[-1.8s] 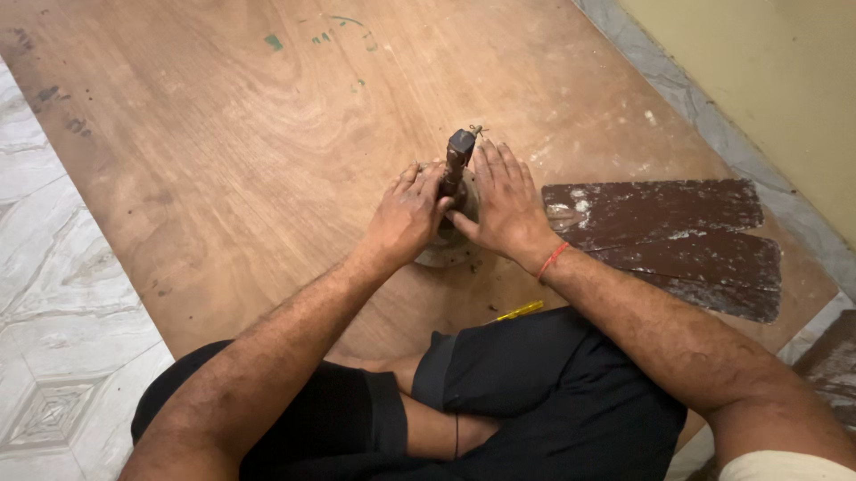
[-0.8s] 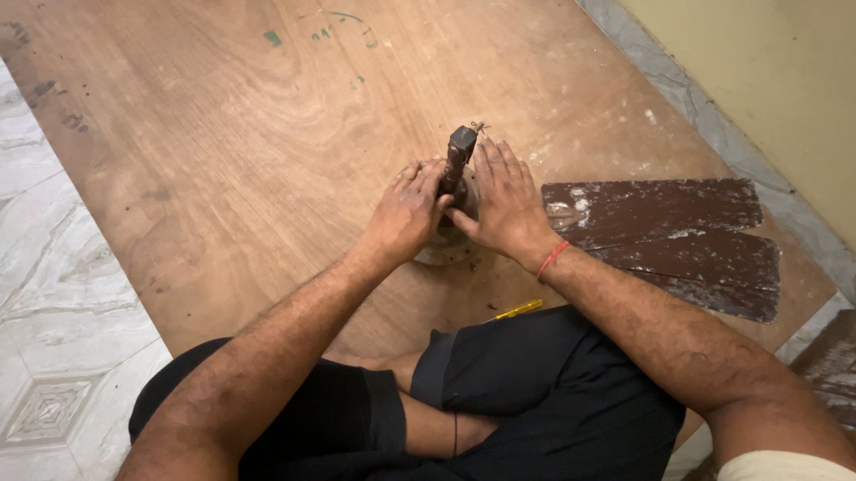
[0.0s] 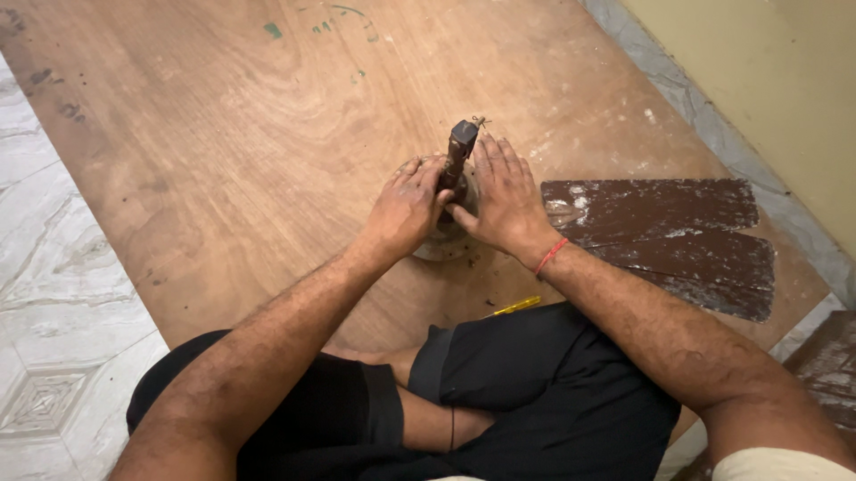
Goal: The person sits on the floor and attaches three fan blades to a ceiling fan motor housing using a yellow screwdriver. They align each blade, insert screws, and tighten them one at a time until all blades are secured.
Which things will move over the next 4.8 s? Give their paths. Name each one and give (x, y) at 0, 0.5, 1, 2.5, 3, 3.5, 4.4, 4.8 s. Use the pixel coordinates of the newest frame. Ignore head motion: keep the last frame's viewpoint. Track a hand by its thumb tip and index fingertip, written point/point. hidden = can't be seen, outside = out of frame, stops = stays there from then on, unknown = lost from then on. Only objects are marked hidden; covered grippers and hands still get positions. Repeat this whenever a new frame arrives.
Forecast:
ceiling fan motor housing with downrod: (447, 208) (447, 208) (447, 208) (447, 208) (445, 204) (438, 197) (432, 192) (434, 188)
brown paint-flecked fan blade: (649, 206) (649, 206) (649, 206) (649, 206) (653, 205) (642, 205) (597, 211) (597, 209)
left hand: (446, 195)/(440, 159) (445, 194)/(441, 159) (446, 195)/(441, 159) (467, 213)/(446, 153) (448, 236)/(418, 166) (443, 230)/(413, 178) (429, 218)/(389, 180) (429, 217)/(387, 171)
right hand: (455, 212)/(482, 140) (455, 211)/(481, 140) (456, 212)/(482, 140) (569, 235)/(570, 180) (576, 252)/(552, 178) (586, 255)/(548, 181) (528, 242)/(507, 155) (526, 242)/(504, 153)

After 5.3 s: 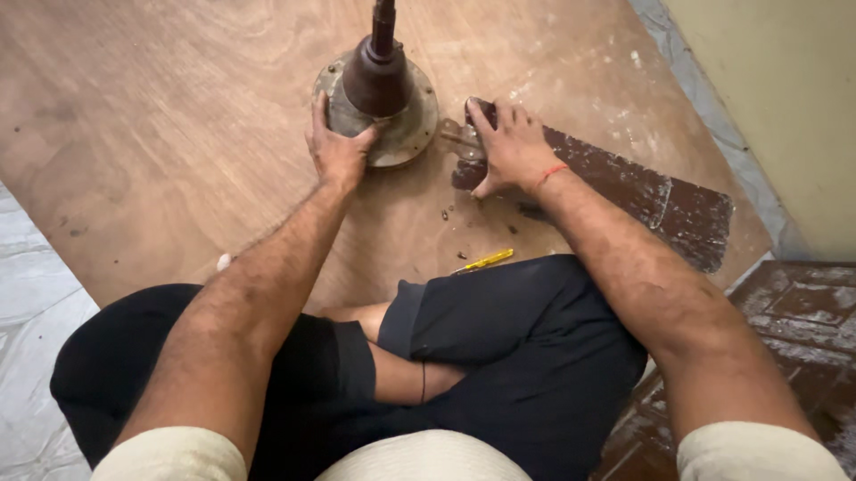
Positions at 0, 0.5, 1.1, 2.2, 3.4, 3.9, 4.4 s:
brown paint-flecked fan blade: (572, 171) (556, 175) (559, 176) (554, 173) (547, 177) (547, 177) (557, 193)
small dark screw: (444, 215) (444, 215) (444, 215) (444, 215) (441, 210) (438, 194) (440, 136)
left hand: (380, 125)/(319, 91) (384, 129)/(315, 95) (387, 133)/(314, 104) (386, 138)/(314, 106) (413, 199)/(408, 200) (418, 173)/(419, 183) (456, 166)/(458, 177)
right hand: (479, 200)/(473, 101) (461, 204)/(454, 115) (459, 200)/(459, 112) (466, 176)/(466, 160) (453, 215)/(458, 216) (447, 207)/(444, 197) (449, 137)/(453, 134)

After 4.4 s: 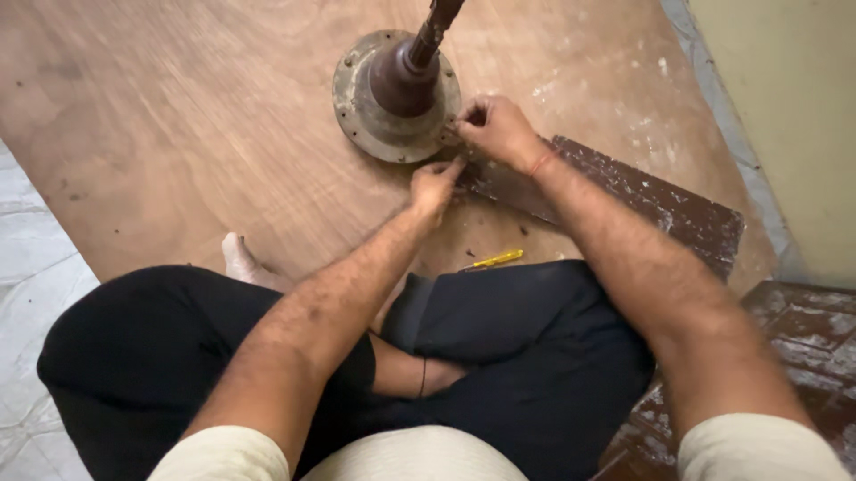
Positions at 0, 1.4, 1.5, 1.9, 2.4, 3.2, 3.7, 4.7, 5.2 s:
small dark screw: (523, 231) (523, 231) (523, 231) (523, 231) (523, 231) hidden hidden (456, 123) (456, 124)
right hand: (460, 126)/(463, 123) (457, 141)/(453, 133) (456, 140)/(451, 132) (453, 141)/(456, 131) (448, 140)/(454, 133) (536, 254)/(529, 248) (536, 247)/(527, 231) (465, 122)/(463, 113) (465, 123)/(462, 116)

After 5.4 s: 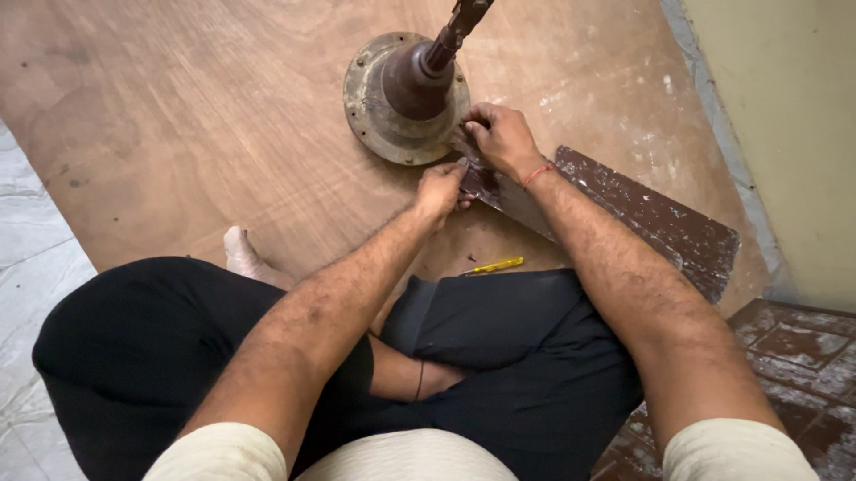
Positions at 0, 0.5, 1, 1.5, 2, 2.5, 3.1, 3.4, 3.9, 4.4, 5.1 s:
brown paint-flecked fan blade: (571, 210) (571, 210) (573, 212) (574, 213) (574, 212) (573, 213) (572, 196) (565, 193) (568, 207) stops
yellow screwdriver: (498, 266) (498, 266) (498, 266) (498, 266) (498, 266) (498, 266) (498, 266) (498, 266) (498, 266) (498, 266) (519, 268)
right hand: (467, 124)/(465, 117) (465, 128)/(459, 119) (469, 128)/(465, 125) (457, 121)/(470, 123) (463, 126)/(474, 125) (460, 128)/(471, 123) (491, 239)/(493, 239) (547, 250)/(536, 247) (551, 334)/(539, 318) (531, 313)/(522, 297) (551, 287)/(541, 272)

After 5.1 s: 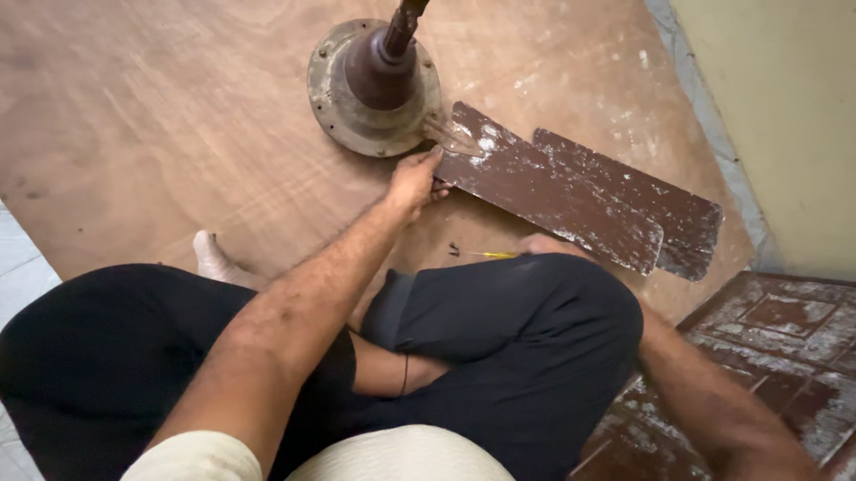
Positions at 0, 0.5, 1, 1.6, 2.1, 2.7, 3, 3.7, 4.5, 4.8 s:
brown paint-flecked fan blade: (547, 190) (542, 191) (529, 192) stops
yellow screwdriver: (498, 254) (495, 119) (439, 112) (441, 115) (441, 115) (438, 118) (441, 119) (440, 123) (437, 119) (436, 118)
right hand: (530, 271)/(520, 257) (511, 118)/(517, 102) (455, 113)/(448, 99) (459, 113)/(451, 105) (458, 113)/(452, 104) (445, 108)/(468, 107) (448, 118)/(453, 107) (443, 125)/(458, 116) (438, 121)/(460, 108) (441, 119)/(452, 104)

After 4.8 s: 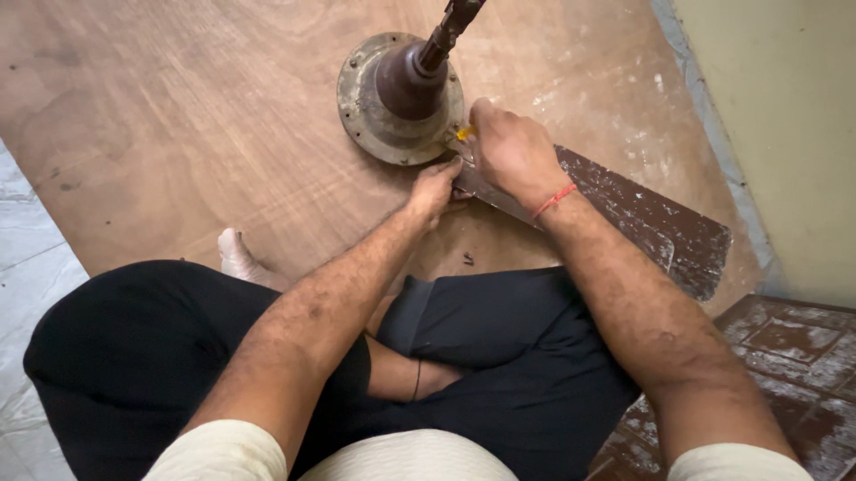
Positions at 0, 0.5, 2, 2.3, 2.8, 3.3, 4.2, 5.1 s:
yellow screwdriver: (464, 132) (475, 127) (483, 118) (485, 115) (487, 116) (486, 117) (486, 115) (483, 121)
right hand: (467, 133)/(479, 119) (463, 137)/(487, 125) (485, 122)/(502, 110) (487, 120)/(504, 111) (481, 118)/(500, 116) (483, 118)/(505, 117) (487, 118)/(504, 100) (493, 126)/(501, 119)

